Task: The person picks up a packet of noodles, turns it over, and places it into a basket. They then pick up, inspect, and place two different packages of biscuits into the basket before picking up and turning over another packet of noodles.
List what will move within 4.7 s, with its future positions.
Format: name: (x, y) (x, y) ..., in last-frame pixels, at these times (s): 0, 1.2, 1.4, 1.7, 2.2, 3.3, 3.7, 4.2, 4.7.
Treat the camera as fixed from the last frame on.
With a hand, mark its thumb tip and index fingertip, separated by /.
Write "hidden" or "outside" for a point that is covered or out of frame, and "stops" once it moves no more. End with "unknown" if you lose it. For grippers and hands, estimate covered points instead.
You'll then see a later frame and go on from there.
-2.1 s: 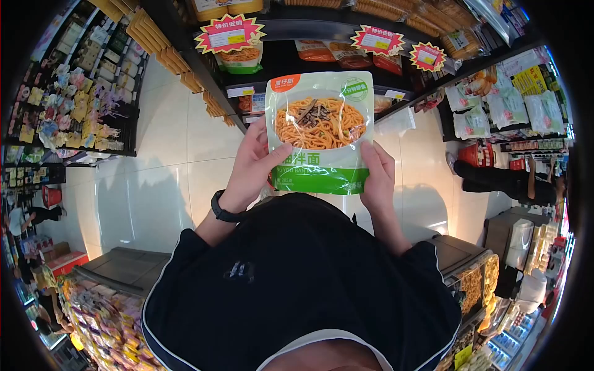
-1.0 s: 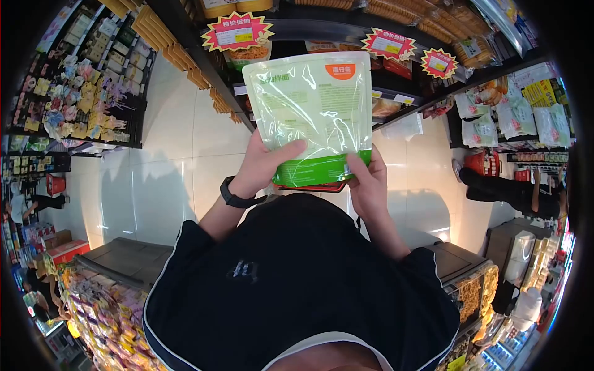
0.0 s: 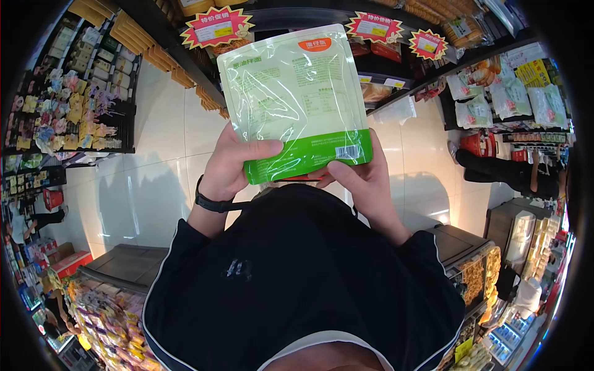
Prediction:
green and white noodle packet: (297, 104) (301, 124) (300, 117) (302, 111) (301, 100) (307, 153) (307, 150) (291, 148) (294, 147)
left hand: (277, 144)/(280, 105) (255, 138)/(273, 114) (257, 143)/(271, 113) (262, 142)/(272, 109) (264, 136)/(275, 106) (299, 180)/(320, 162) (283, 196)/(279, 185) (281, 218)/(273, 208) (285, 217)/(279, 209)
right hand: (332, 164)/(340, 132) (334, 172)/(335, 143) (334, 173)/(335, 147) (335, 173)/(339, 145) (336, 172)/(339, 143) (328, 161)/(328, 152) (316, 160)/(317, 153) (293, 154)/(294, 151) (303, 160)/(302, 160)

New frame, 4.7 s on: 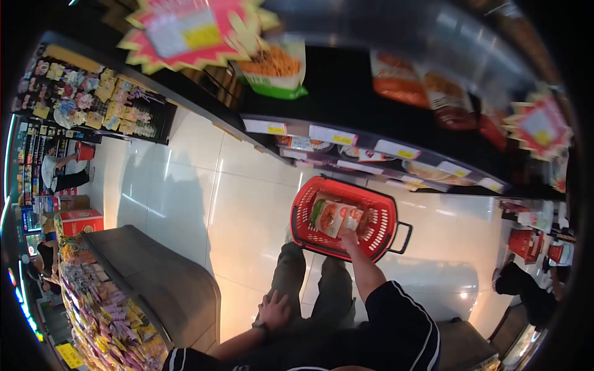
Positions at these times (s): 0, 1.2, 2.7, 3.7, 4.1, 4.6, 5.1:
green and white noodle packet: (335, 218) (302, 263) stops
green and white noodle packet: (274, 67) (274, 67) (297, 89) (237, 336) outside outside outside
left hand: (290, 309)/(287, 295) (223, 171)/(226, 151) (245, 138)/(241, 116) (174, 354)/(194, 333) outside unknown
right hand: (341, 233)/(339, 232) (300, 71)/(313, 63) (336, 65)/(340, 60) outside/(344, 361) unknown

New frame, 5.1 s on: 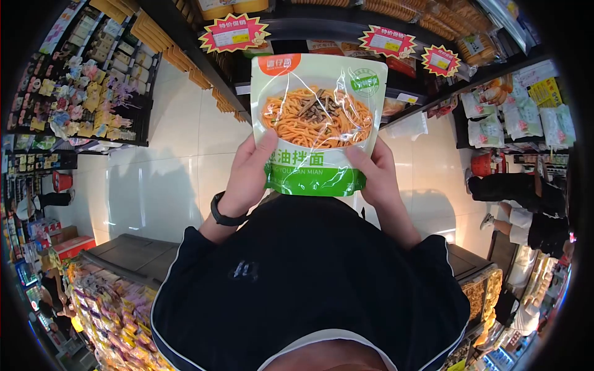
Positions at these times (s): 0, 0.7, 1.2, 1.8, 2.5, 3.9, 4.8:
green and white noodle packet: (316, 124) (310, 128) (311, 122) (296, 117) (331, 153) (303, 162) (303, 162)
red plastic shopping basket: (297, 150) (297, 150) (297, 150) (297, 150) (297, 150) (323, 155) (312, 156)
left hand: (271, 132)/(276, 114) (274, 144)/(301, 122) (275, 154)/(279, 113) (238, 117)/(263, 94) (300, 165)/(317, 144) (276, 169)/(278, 172) (298, 194)/(295, 195)
right hand: (351, 146)/(345, 127) (377, 150)/(365, 129) (363, 143)/(346, 134) (356, 125)/(319, 119) (340, 129)/(329, 126) (313, 178)/(312, 176) (362, 165)/(361, 166)

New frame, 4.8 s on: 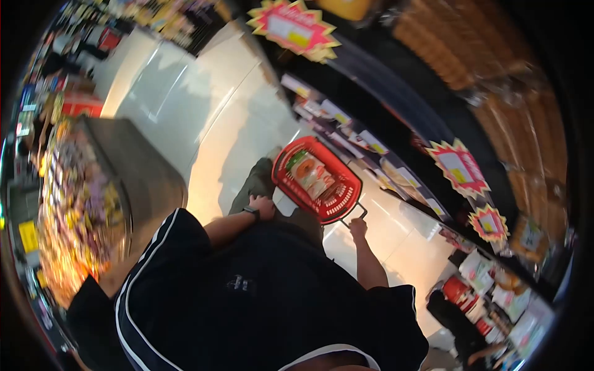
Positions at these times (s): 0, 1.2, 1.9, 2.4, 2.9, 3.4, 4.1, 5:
green and white noodle packet: (309, 173) (308, 171) (302, 166) (292, 203) (277, 168) (308, 81) (315, 66) (312, 65)
left hand: (273, 210)/(270, 207) (263, 217)/(258, 212) (266, 230)/(260, 224) (267, 194)/(277, 190) (268, 158)/(287, 151) (317, 90)/(329, 98) (312, 74)/(319, 73) (292, 125)/(297, 120)
right hand: (352, 220)/(351, 220) (312, 180)/(314, 184) (304, 174)/(306, 171) (305, 219)/(306, 212) (288, 197)/(295, 184) (313, 89)/(315, 81) (331, 63)/(339, 55) (348, 107)/(357, 104)

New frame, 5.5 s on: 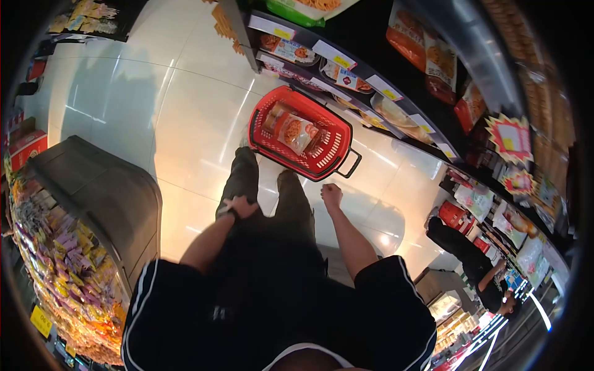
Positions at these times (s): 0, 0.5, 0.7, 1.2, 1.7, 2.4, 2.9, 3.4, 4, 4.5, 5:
orange and white noodle packet: (298, 133) (295, 130) (296, 131) (304, 134) (336, 230) (342, 218) (339, 219) (338, 207) (401, 70) (416, 71) (412, 72)
red and white noodle packet: hidden hidden hidden hidden (355, 199) (399, 197) (408, 208) (393, 223) (377, 255) (377, 261) (378, 252)
left hand: (256, 206)/(243, 197) (260, 217)/(250, 203) (262, 220)/(251, 205) (268, 218)/(256, 202) (307, 222)/(324, 182) (327, 241)/(339, 210) (329, 235)/(336, 221) (338, 212)/(345, 199) (410, 57)/(410, 49) (419, 60)/(417, 56) (391, 32)/(399, 18)
right hand: (325, 183)/(324, 185) (299, 143)/(304, 143) (297, 144)/(300, 143) (304, 144)/(304, 141) (371, 241)/(365, 231) (377, 244)/(379, 224) (394, 244)/(384, 223) (395, 239)/(385, 222) (387, 278)/(383, 263) (383, 285)/(381, 270) (385, 276)/(383, 262)

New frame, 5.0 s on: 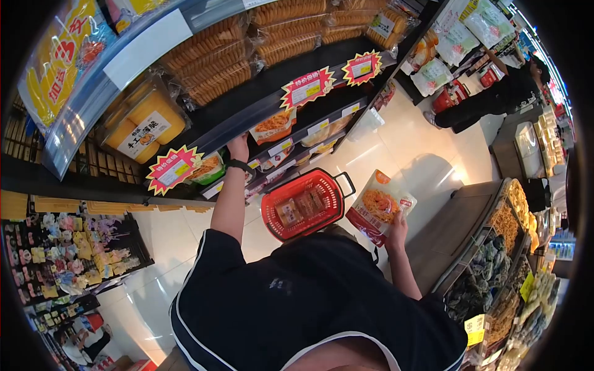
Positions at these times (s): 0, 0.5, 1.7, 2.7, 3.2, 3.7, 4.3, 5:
red and white noodle packet: (381, 207) (392, 211) (405, 208) (392, 206) (393, 204) (391, 193) (370, 121) (353, 88)
left hand: (242, 131)/(237, 120) (235, 106)/(235, 102) (234, 115)/(233, 109) (228, 122)/(226, 116) (228, 121)/(225, 116) (251, 152)/(248, 147) (358, 140)/(345, 124) (337, 91)/(333, 86)
right hand: (401, 211)/(394, 207) (410, 216)/(402, 213) (418, 210)/(414, 209) (407, 207)/(403, 207) (407, 205)/(403, 205) (408, 195)/(402, 195) (386, 113)/(379, 116) (363, 70)/(361, 64)

